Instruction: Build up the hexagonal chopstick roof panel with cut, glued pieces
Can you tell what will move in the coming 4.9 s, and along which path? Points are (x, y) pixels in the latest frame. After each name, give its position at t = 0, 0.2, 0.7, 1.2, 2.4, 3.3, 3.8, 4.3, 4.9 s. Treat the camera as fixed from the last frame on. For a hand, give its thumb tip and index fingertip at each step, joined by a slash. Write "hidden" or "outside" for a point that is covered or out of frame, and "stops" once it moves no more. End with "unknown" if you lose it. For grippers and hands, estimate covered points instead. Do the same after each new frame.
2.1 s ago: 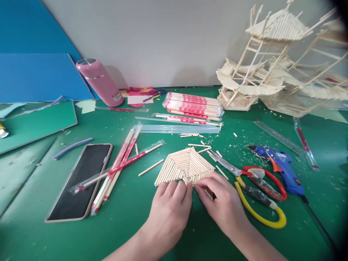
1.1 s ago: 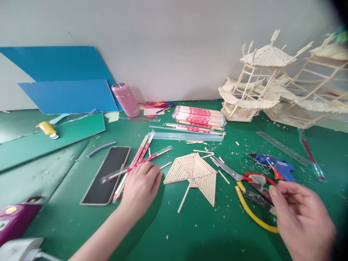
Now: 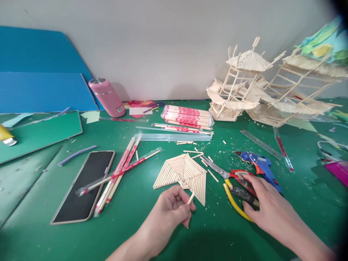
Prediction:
scissors with red and yellow handles: (235, 184) (233, 183) (235, 194) (206, 190) (197, 190) (204, 184) (225, 207) (224, 212) (226, 218)
short cut chopstick piece: (190, 201) (190, 202) (199, 205) (187, 199) (179, 184) (181, 186) (182, 186) (184, 187) (186, 193)
left hand: (194, 208)/(187, 204) (194, 211)/(188, 208) (233, 223)/(219, 202) (206, 191)/(211, 190) (194, 179)/(200, 190) (205, 183)/(208, 185) (188, 186)/(194, 198) (187, 190)/(189, 207) (190, 197)/(195, 212)
right hand: (246, 199)/(242, 176) (243, 194)/(241, 175) (239, 212)/(249, 186) (221, 196)/(216, 185) (218, 190)/(213, 186) (206, 196)/(205, 174) (227, 225)/(220, 195) (232, 230)/(222, 200) (228, 233)/(220, 209)

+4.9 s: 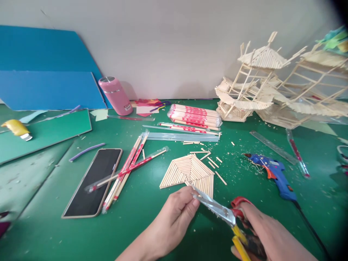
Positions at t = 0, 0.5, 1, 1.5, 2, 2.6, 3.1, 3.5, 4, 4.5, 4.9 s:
scissors with red and yellow handles: (237, 224) (240, 231) (252, 204) (252, 194) (256, 194) stops
short cut chopstick piece: (195, 196) (194, 191) (192, 186) (181, 187) (185, 190) (183, 203) (177, 202) (197, 215) (196, 211) (197, 195) (197, 193)
left hand: (200, 200)/(205, 216) (204, 207)/(209, 229) (195, 188)/(204, 195) (184, 189)/(184, 196) (187, 191)/(187, 198) (186, 189)/(182, 197) (179, 194)/(181, 205) (198, 217)/(203, 227) (190, 211)/(194, 218) (186, 197)/(186, 199) (186, 195)/(188, 198)
right hand: (239, 240)/(230, 214) (241, 244)/(235, 223) (244, 215)/(243, 201) (246, 202)/(253, 191) (249, 205)/(256, 193) (250, 201)/(256, 193) (258, 204)/(263, 195) (256, 216)/(250, 199) (207, 209)/(200, 210) (214, 198)/(206, 195) (215, 196)/(208, 194)

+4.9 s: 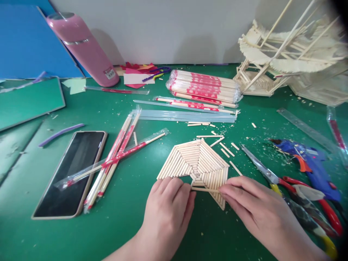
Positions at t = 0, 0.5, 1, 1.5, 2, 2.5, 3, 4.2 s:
short cut chopstick piece: (206, 189) (196, 210) (200, 198) (199, 189) stops
left hand: (190, 192)/(192, 194) (202, 221)/(215, 219) (190, 202)/(189, 202) (186, 198)/(188, 191) (184, 196)/(187, 189) (185, 189)/(188, 189) (185, 191)/(189, 190) (186, 191)/(192, 185)
right hand: (230, 195)/(219, 191) (207, 233)/(207, 234) (215, 200)/(207, 195) (218, 191)/(213, 188) (218, 193)/(212, 189) (217, 192)/(211, 189) (218, 192)/(212, 188) (215, 189)/(211, 189)

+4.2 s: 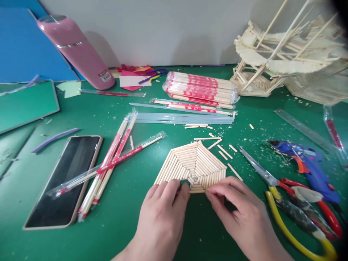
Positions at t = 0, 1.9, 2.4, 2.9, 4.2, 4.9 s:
scissors with red and yellow handles: (284, 195) hidden hidden (239, 220) (234, 226) (235, 227)
short cut chopstick piece: (198, 191) (196, 183) (190, 188) (187, 189) (199, 199) (203, 208)
left hand: (184, 196)/(189, 190) (199, 192)/(205, 201) (193, 197)/(199, 204) (192, 203)/(195, 204) (197, 209)/(201, 223) (199, 215)/(206, 240)

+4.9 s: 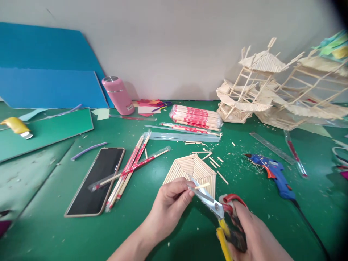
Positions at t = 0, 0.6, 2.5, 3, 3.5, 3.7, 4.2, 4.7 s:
scissors with red and yellow handles: (225, 220) (222, 214) hidden hidden (222, 217) (221, 214) stops
left hand: (196, 191)/(200, 205) (195, 191)/(198, 199) (194, 190)/(196, 206) (194, 190)/(198, 205) (193, 187)/(192, 205) (194, 187)/(195, 198) stops
right hand: (234, 241)/(222, 209) (228, 234)/(219, 211) unknown

